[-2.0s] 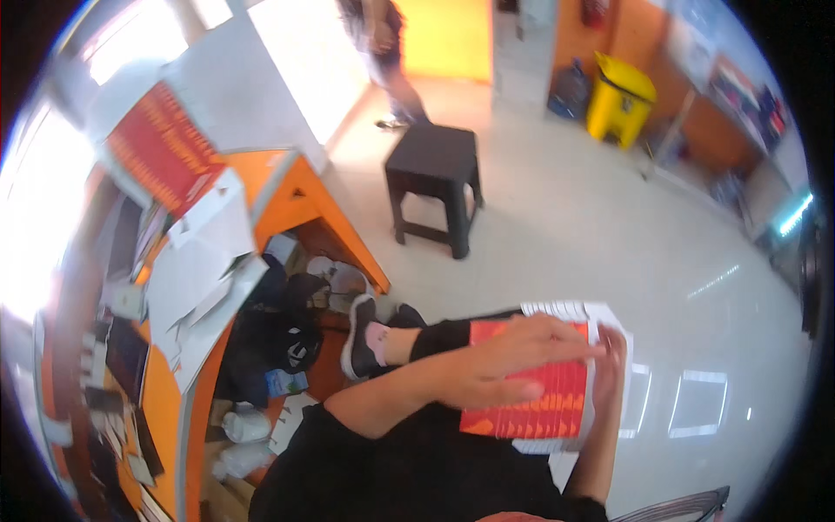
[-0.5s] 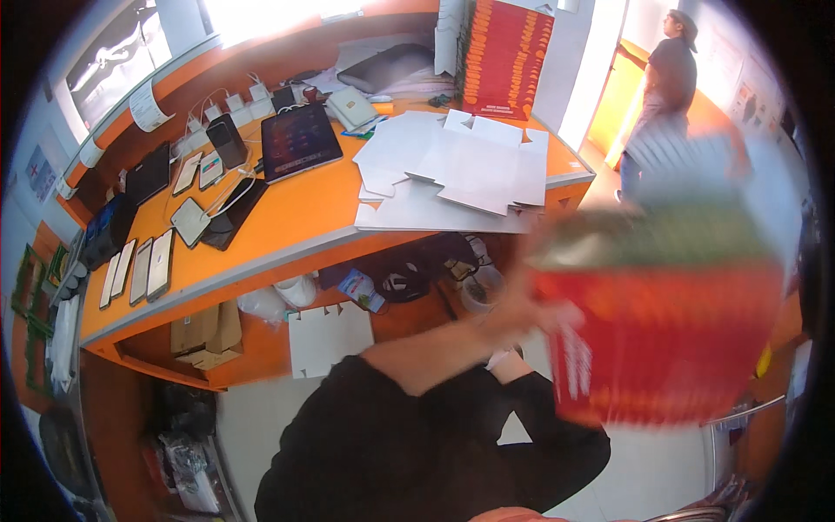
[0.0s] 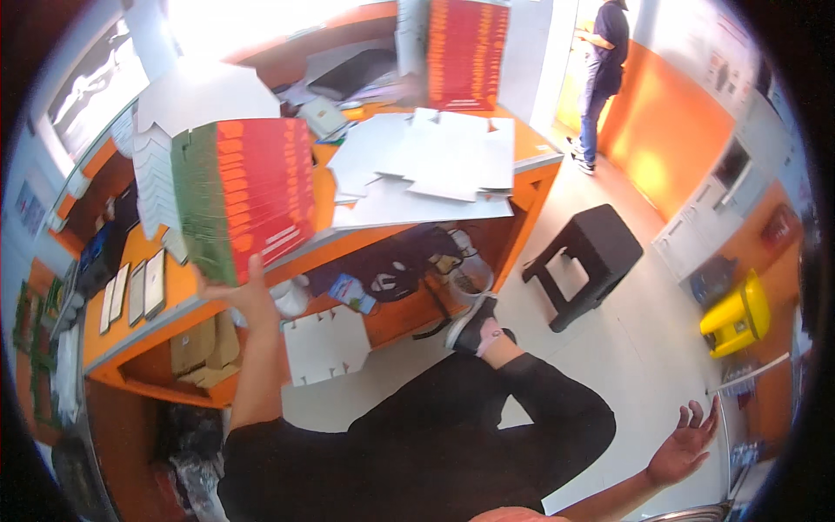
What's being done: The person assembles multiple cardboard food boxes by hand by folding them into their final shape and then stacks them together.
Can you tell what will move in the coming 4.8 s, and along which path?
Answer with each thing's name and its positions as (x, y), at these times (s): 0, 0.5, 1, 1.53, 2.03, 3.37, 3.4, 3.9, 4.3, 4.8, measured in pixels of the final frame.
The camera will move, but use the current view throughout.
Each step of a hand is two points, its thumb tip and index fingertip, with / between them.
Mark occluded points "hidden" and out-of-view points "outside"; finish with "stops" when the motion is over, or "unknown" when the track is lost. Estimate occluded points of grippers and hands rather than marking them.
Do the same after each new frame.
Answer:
stack of folded red food boxes: (232, 176) (217, 185) (217, 176) stops
red and green cardboard box blank: (450, 151) (450, 151) (450, 151) (450, 142) (459, 147) (443, 88) (439, 80) (471, 94) (595, 307) (587, 321)
left hand: (253, 253)/(196, 260) (265, 264)/(218, 262) (469, 195)/(472, 165) (498, 187)/(510, 174) (478, 159)/(479, 155) (450, 141)/(424, 104) (444, 137)/(420, 100) (543, 246)/(554, 225) (540, 399)/(541, 394) (583, 353)/(590, 349)
right hand: (710, 454)/(719, 405) (684, 468)/(689, 404) (649, 504)/(653, 448) (645, 500)/(646, 453) (648, 441)/(638, 402) (618, 360)/(613, 379) (617, 361)/(612, 380) (621, 394)/(616, 359) (636, 371)/(626, 362) (582, 374)/(608, 353)

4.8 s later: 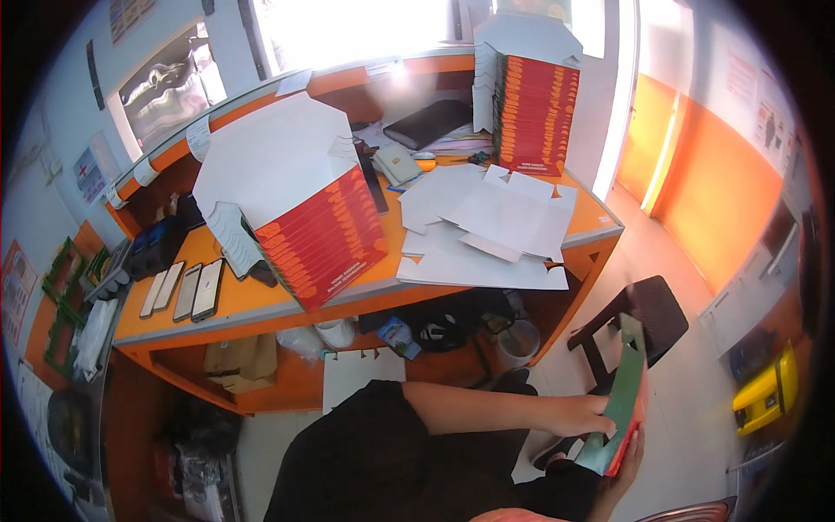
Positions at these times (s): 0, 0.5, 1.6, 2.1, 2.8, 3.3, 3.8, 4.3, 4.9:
red and green cardboard box blank: (624, 398) (598, 392) (561, 396) (558, 392) (570, 393) (560, 410) (547, 392) (554, 399) (558, 424)
flat white-backed cardboard box blank: hidden hidden hidden hidden hidden (620, 406) (725, 321) (550, 183) (486, 236)
left hand: (614, 429)/(621, 426) (600, 401)/(608, 410) (602, 430)/(602, 431) (594, 430)/(599, 423) (587, 408)/(593, 411) (572, 403)/(586, 400) (511, 409)/(547, 380) (528, 421)/(549, 393) (556, 417)/(581, 397)
right hand: (609, 449)/(638, 432) (575, 470)/(618, 435) (624, 474)/(609, 434) (632, 474)/(610, 439) (599, 445)/(596, 435) (640, 457)/(653, 439) (745, 402)/(762, 394) (626, 248)/(606, 239) (639, 297)/(631, 276)

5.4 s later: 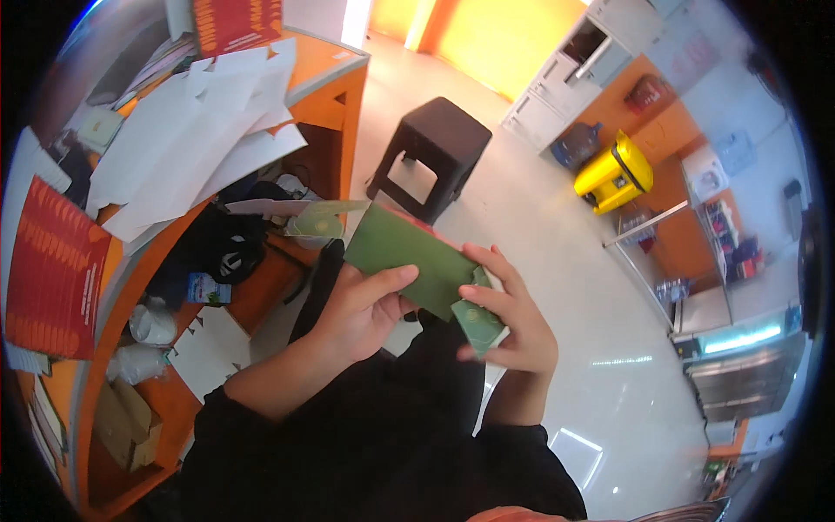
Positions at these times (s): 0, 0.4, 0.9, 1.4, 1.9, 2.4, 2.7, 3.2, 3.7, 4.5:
red and green cardboard box blank: (398, 258) (475, 278) (444, 298) (425, 285) (460, 332) (469, 298) (451, 301) (448, 305) (454, 300) (441, 309)
left hand: (412, 268)/(417, 233) (485, 301)/(490, 264) (469, 314)/(470, 273) (474, 322)/(472, 280) (463, 373)/(471, 338) (449, 327)/(454, 292) (443, 314)/(446, 279) (441, 321)/(450, 286) (447, 322)/(460, 291) (446, 312)/(443, 316)
right hand: (463, 342)/(466, 282) (525, 336)/(531, 330) (510, 340)/(510, 327) (472, 336)/(487, 310) (501, 303)/(498, 275) (524, 300)/(517, 286) (469, 294)/(477, 282) (460, 308)/(464, 296) (474, 306)/(468, 302) (450, 308)/(451, 299)

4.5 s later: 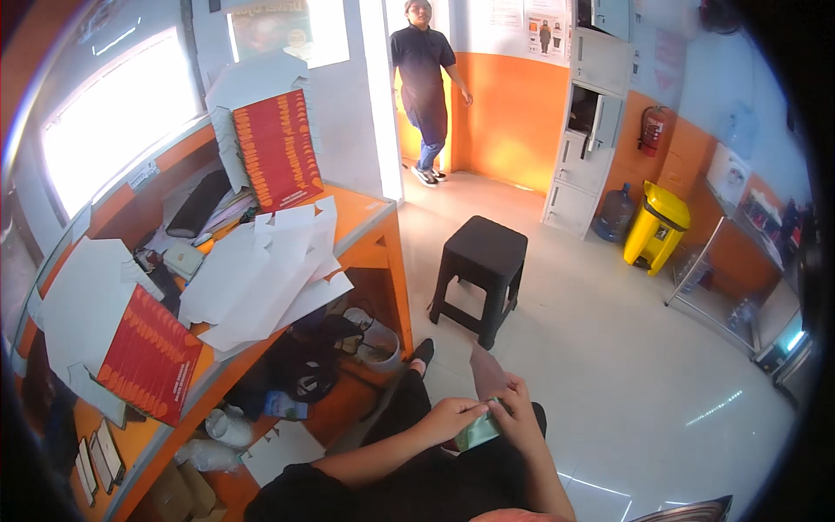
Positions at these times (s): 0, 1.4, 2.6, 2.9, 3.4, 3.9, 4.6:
red and green cardboard box blank: (483, 407) (488, 401) (505, 409) (500, 404) (498, 395) (423, 428) (434, 427)
left hand: (486, 409)/(487, 413) (492, 401)/(490, 375) (462, 419)/(466, 409) (469, 411)/(472, 403) (457, 394)/(457, 386) (462, 396)/(459, 384) (439, 386)/(434, 376)
right hand: (490, 405)/(491, 397) (504, 404)/(507, 393) (573, 394)/(557, 388) unknown

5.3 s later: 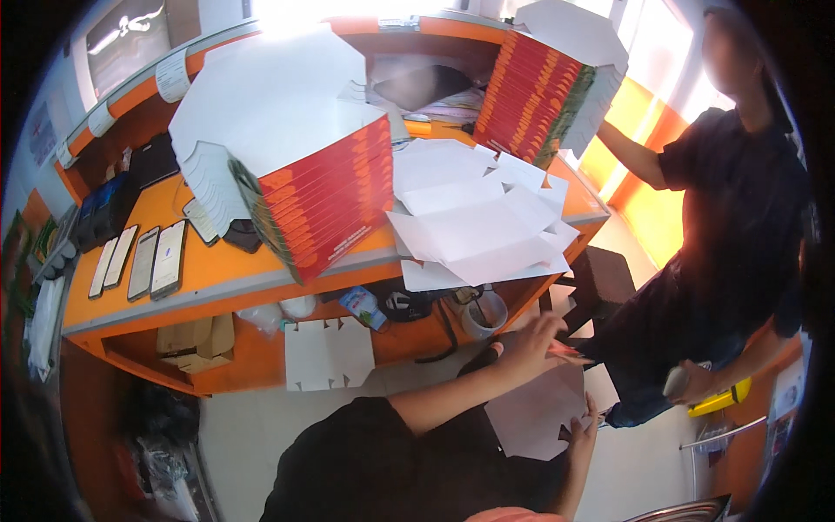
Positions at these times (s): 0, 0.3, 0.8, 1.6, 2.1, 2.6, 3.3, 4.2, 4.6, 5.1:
red and green cardboard box blank: (545, 405) (560, 380) (569, 411) (569, 428) (562, 425) (589, 416) (609, 419) (593, 415) (596, 401) (593, 398)
left hand: (568, 357)/(560, 336) (564, 388)/(553, 380) (579, 394)/(587, 376) (584, 430)/(595, 420) (566, 423)/(579, 411) (598, 405)/(597, 400) (605, 404)/(614, 388) (589, 395)/(592, 382) (591, 391)/(595, 378) (585, 388)/(588, 374)
right hand: (572, 424)/(589, 395) (577, 420)/(591, 398) (591, 434)/(599, 415) (591, 441)/(597, 423) (594, 441)/(606, 413) (604, 425)/(617, 416) (606, 439)/(630, 423) (603, 442)/(614, 432) (585, 433)/(595, 424) (580, 427)/(595, 419)

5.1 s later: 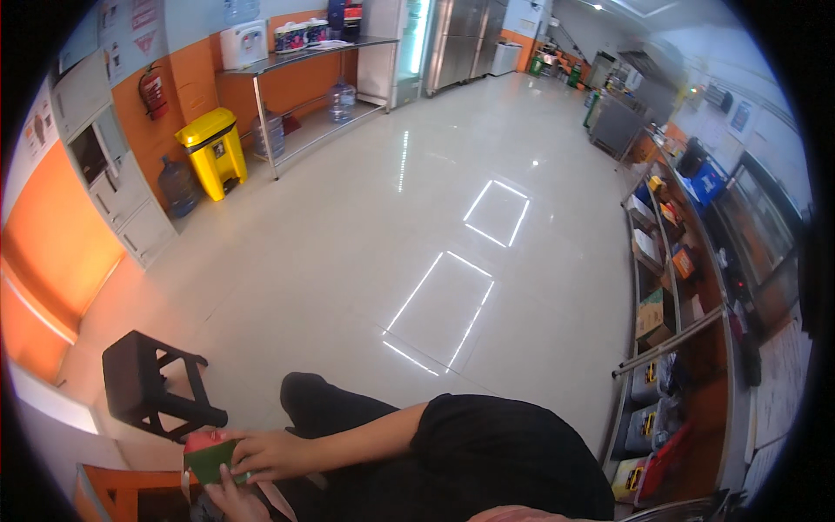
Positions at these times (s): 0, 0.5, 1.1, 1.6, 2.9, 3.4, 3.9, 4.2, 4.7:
red and green cardboard box blank: (222, 463) (235, 455) (229, 461) (232, 466) (256, 444) (263, 440) (261, 440) stops
left hand: (219, 466)/(206, 457) (230, 444)/(239, 439) (221, 452)/(229, 443) (238, 466)/(235, 460) (285, 455)/(256, 441) (288, 452)/(261, 439) (286, 453)/(267, 445) (286, 452)/(258, 442) (285, 455)/(258, 448)
right hand: (256, 481)/(239, 473) (258, 449)/(250, 448) (249, 441)/(243, 435) (245, 435)/(230, 416) (259, 415)/(256, 408) (266, 419)/(251, 405) (267, 422)/(257, 416) (252, 418)/(244, 418) (252, 414)/(240, 412)

